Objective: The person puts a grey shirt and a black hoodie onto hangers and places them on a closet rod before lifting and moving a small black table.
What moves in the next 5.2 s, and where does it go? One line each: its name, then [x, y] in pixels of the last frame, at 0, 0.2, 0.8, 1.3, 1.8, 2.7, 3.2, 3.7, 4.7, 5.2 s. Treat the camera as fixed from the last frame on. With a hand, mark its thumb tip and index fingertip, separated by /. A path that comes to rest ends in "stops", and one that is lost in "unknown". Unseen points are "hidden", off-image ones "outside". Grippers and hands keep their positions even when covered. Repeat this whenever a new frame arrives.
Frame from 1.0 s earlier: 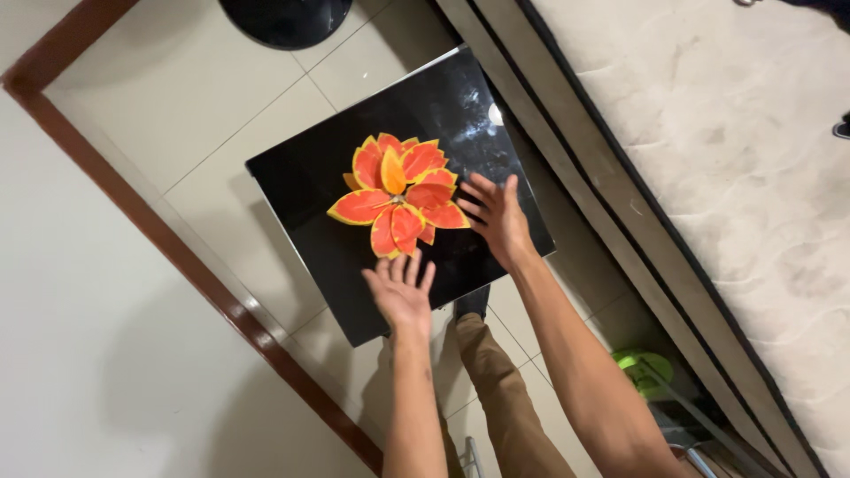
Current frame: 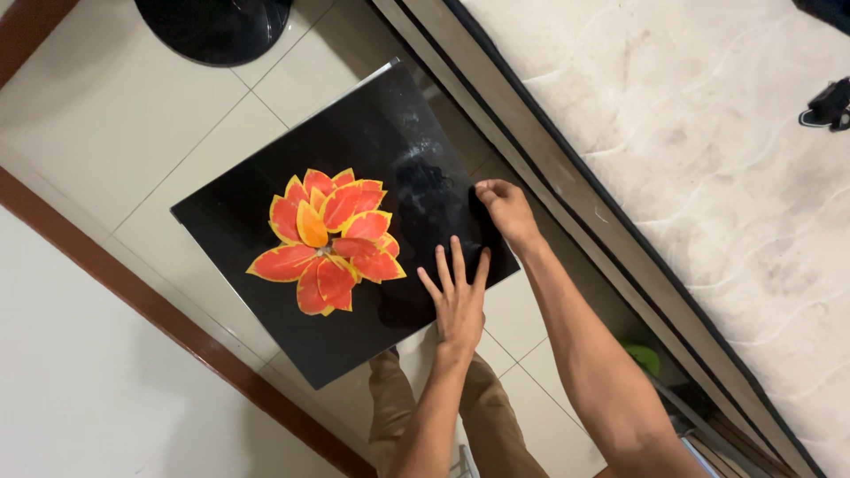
small black square table: [351, 222] [350, 223] [351, 220] [351, 220] [358, 215] [358, 213] [353, 219] [353, 219] [350, 229] [375, 223]
left hand: [465, 297]/[484, 249] [470, 300]/[485, 250] [469, 295]/[488, 247] [468, 294]/[490, 243] [447, 275]/[439, 252] [262, 361]/[291, 316] [272, 358]/[293, 324] [252, 349]/[260, 323] [292, 333]/[279, 298] [319, 337]/[305, 305]
right hand: [481, 189]/[478, 187] [473, 184]/[474, 187] [472, 182]/[477, 188] [472, 179]/[477, 184] [474, 173]/[465, 168] [467, 178]/[463, 159] [471, 287]/[469, 282] [442, 305]/[430, 299] [409, 320]/[401, 302] [441, 313]/[426, 299]

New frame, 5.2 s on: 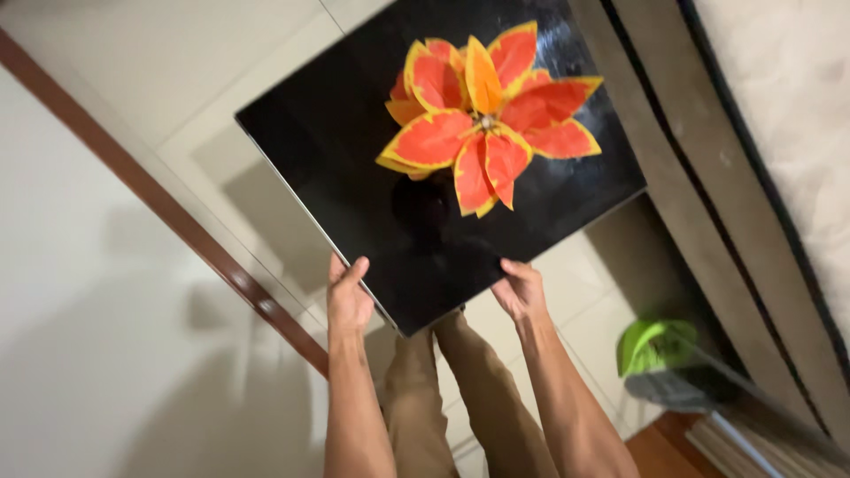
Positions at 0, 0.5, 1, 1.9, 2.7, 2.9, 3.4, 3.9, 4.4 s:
small black square table: [445, 143] [408, 122] [339, 120] [285, 67] [284, 95] [278, 113] [251, 123] [255, 114] [255, 114]
left hand: [366, 262]/[351, 227] [324, 265]/[308, 229] [260, 284]/[240, 250] [250, 252]/[204, 224] [255, 273]/[205, 249] [246, 287]/[200, 260] [195, 312]/[164, 296] [274, 342]/[243, 323] [354, 251]/[361, 223]
right hand: [504, 261]/[484, 246] [478, 253]/[460, 235] [433, 241]/[413, 224] [422, 176]/[398, 168] [432, 199]/[398, 182] [419, 203]/[394, 193] [395, 234]/[364, 222] [430, 195]/[409, 195] [465, 119]/[444, 112]

